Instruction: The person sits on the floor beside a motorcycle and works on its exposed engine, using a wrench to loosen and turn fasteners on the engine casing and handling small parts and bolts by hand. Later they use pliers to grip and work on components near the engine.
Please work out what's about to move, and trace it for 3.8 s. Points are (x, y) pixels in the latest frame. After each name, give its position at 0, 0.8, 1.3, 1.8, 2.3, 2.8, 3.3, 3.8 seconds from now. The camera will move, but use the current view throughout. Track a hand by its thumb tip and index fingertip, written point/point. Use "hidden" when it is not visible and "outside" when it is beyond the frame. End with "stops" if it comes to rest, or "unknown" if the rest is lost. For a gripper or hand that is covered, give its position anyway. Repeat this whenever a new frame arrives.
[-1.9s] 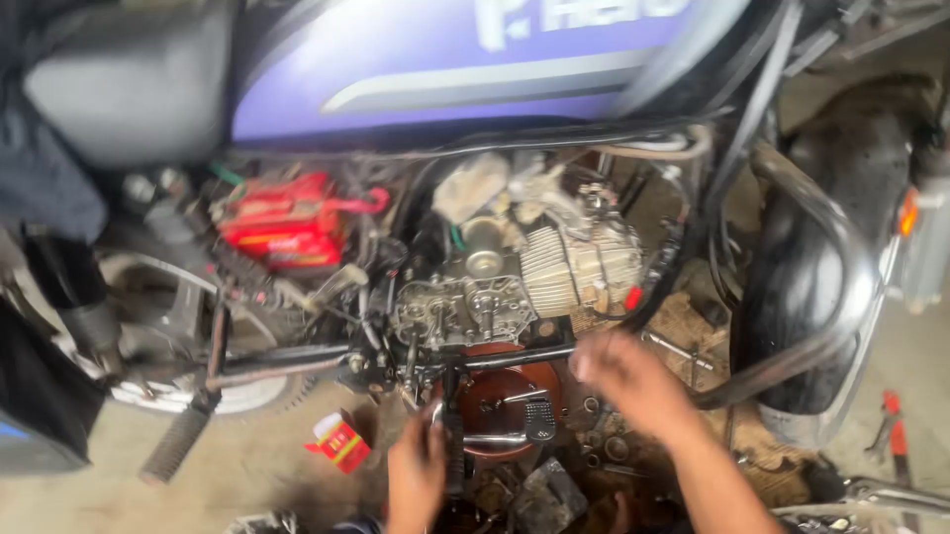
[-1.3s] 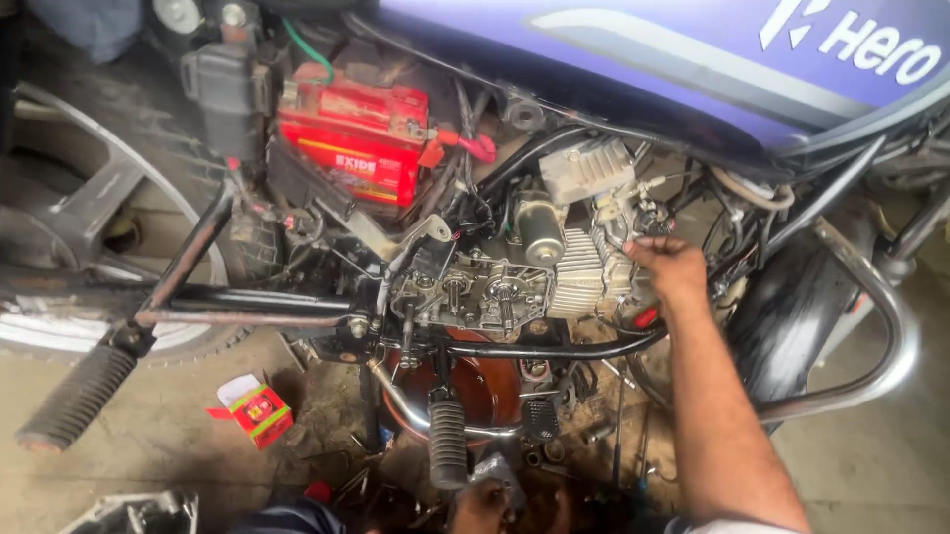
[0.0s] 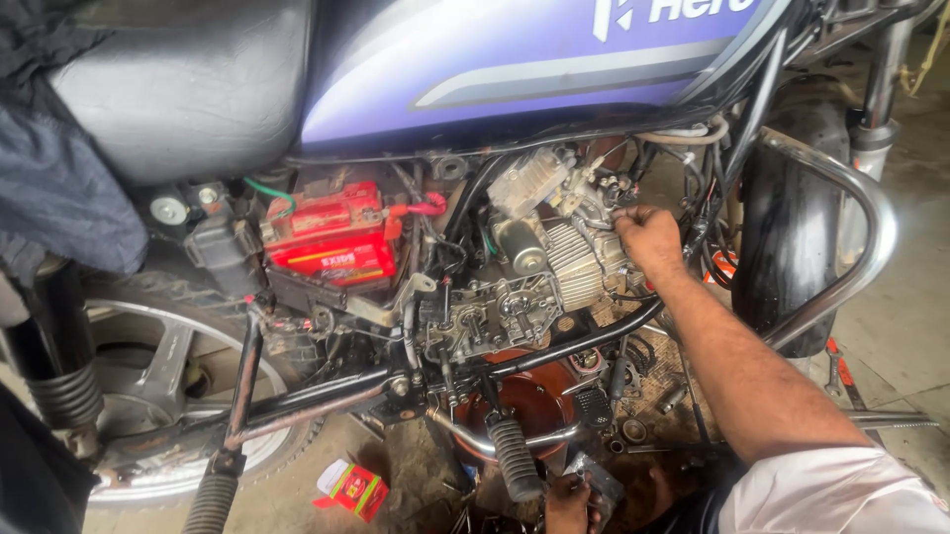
steel ring wrench: (589, 500) (587, 503) (591, 506) (605, 514) (643, 512) (653, 487) (630, 227) (603, 229)
left hand: (585, 483)/(585, 476) (587, 480)/(587, 473) (588, 483)/(587, 476) (602, 475)/(603, 468) (578, 475)/(584, 472) (615, 492)/(603, 471) (616, 486)/(599, 472) (620, 487)/(605, 476)
right hand: (618, 220)/(618, 218) (601, 225)/(613, 221) (611, 220)/(615, 220) (640, 354)/(634, 344) (620, 519)/(621, 492) (624, 488)/(619, 477) (602, 219)/(596, 213) (595, 226)/(580, 216)

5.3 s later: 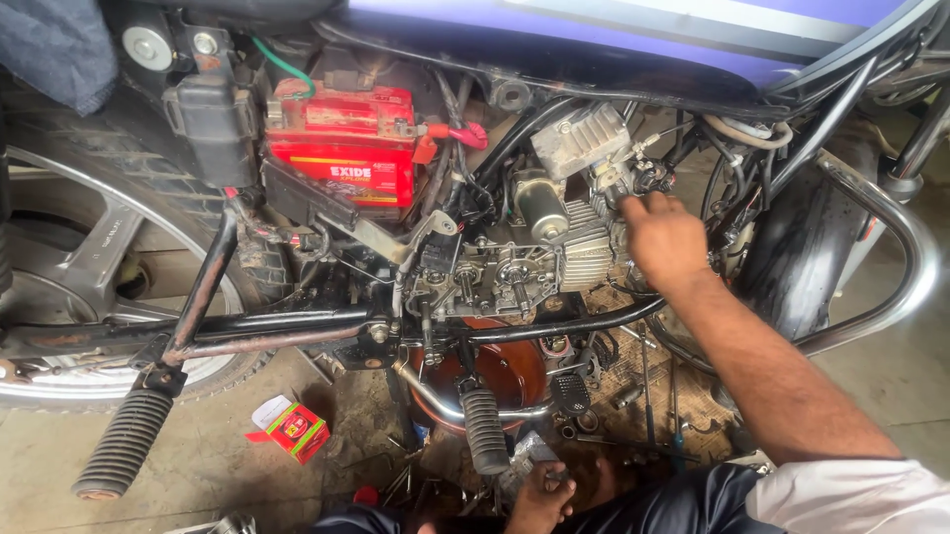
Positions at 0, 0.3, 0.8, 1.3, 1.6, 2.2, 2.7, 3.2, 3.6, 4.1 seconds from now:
steel ring wrench: (635, 245) (649, 253) (638, 241) (682, 236) (607, 235) (641, 242) (679, 245) (589, 241) (686, 237) (694, 249)

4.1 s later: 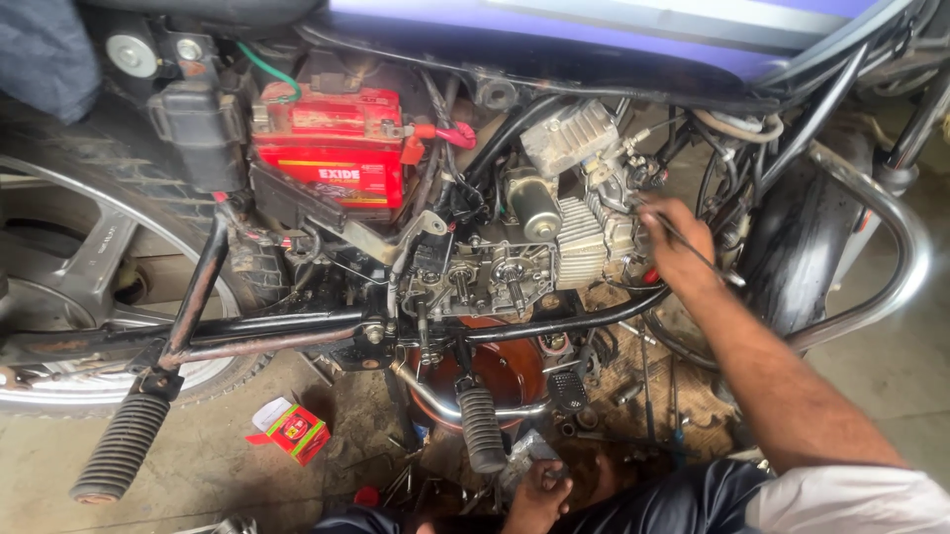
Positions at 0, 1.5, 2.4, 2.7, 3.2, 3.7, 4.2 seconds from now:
steel ring wrench: (692, 248) (585, 227) (634, 242) (671, 239) (678, 244) (630, 229) (663, 236)
right hand: (639, 224)/(633, 216) (623, 226)/(613, 209) (628, 226)/(614, 212) (644, 207)/(639, 201) (628, 219)/(624, 211) (633, 219)/(618, 202) (639, 206)/(633, 195)

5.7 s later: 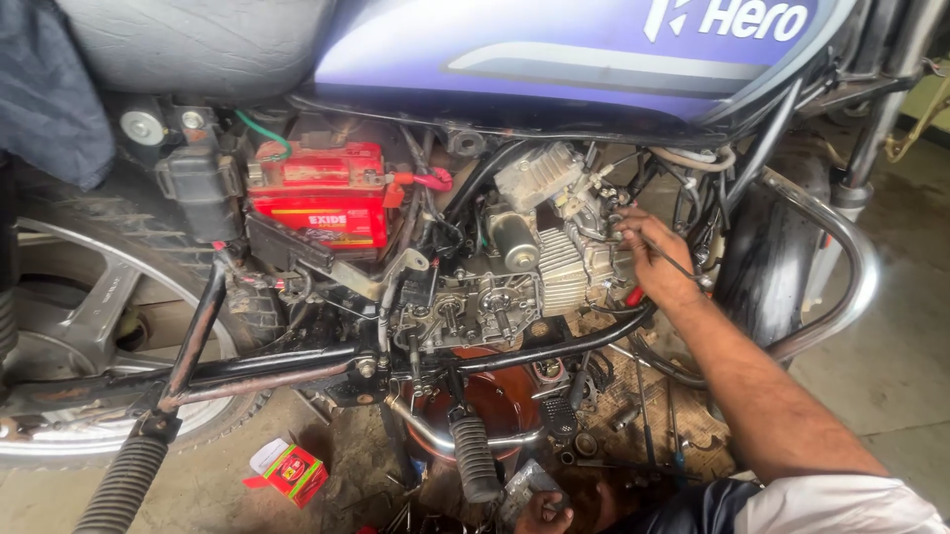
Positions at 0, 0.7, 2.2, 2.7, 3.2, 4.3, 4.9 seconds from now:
steel ring wrench: (663, 255) (643, 258) (629, 280) (621, 229) (579, 233) (592, 230) (604, 223)
left hand: (572, 506)/(556, 489) (573, 509)/(558, 496) (568, 518)/(553, 507) (569, 518)/(554, 508) stops
right hand: (619, 237)/(614, 235) (613, 251)/(607, 246) (605, 254)/(596, 245) (625, 239)/(612, 229) (600, 240)/(612, 239) stops

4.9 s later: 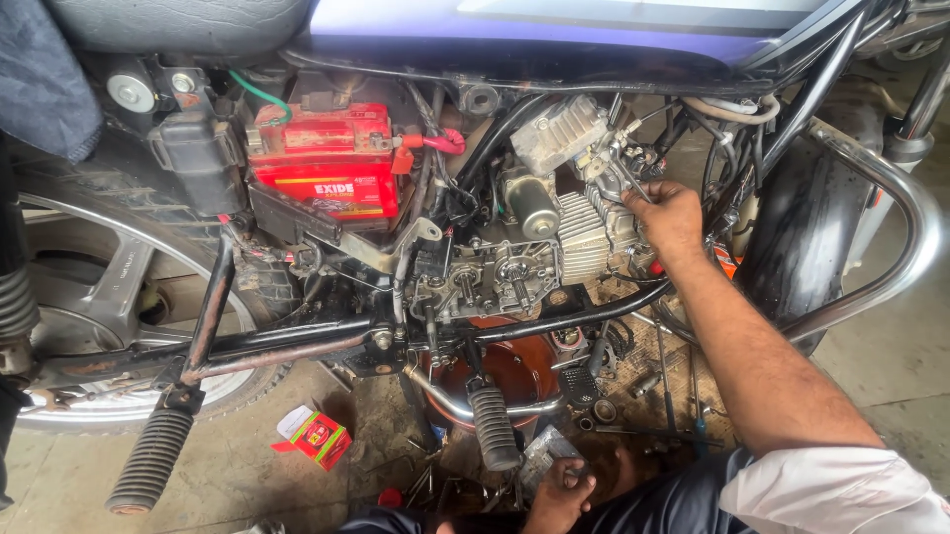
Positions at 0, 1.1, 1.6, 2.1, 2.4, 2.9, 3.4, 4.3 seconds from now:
steel ring wrench: (629, 178) (635, 176) (635, 184) (631, 191) (635, 184) (686, 298) (602, 376) (599, 387)
left hand: (594, 477)/(580, 466) (593, 475)/(579, 465) (585, 479)/(572, 467) (586, 478)/(570, 466) (589, 480)/(573, 468) (596, 495)/(590, 478) (649, 226)/(642, 219) (637, 212)/(630, 204)
right hand: (626, 196)/(636, 197) (627, 202)/(634, 197) (627, 203)/(636, 199) (629, 201)/(643, 198) (635, 204)/(640, 201) (650, 301)/(654, 313) (604, 398)/(605, 391) (610, 409)/(610, 399)

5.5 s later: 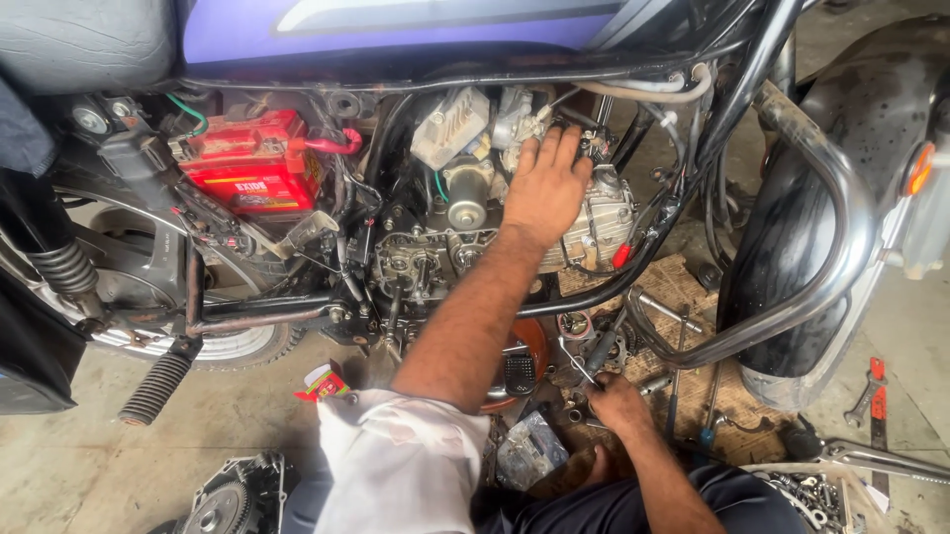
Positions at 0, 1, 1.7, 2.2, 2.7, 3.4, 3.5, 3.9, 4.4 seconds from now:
left hand: (569, 181)/(576, 163) (579, 178)/(569, 159) (576, 178)/(571, 166) (577, 177)/(580, 160) (577, 183)/(575, 173) (576, 184)/(572, 168) (580, 181)/(571, 165) (574, 178)/(570, 155) (574, 185)/(568, 182)

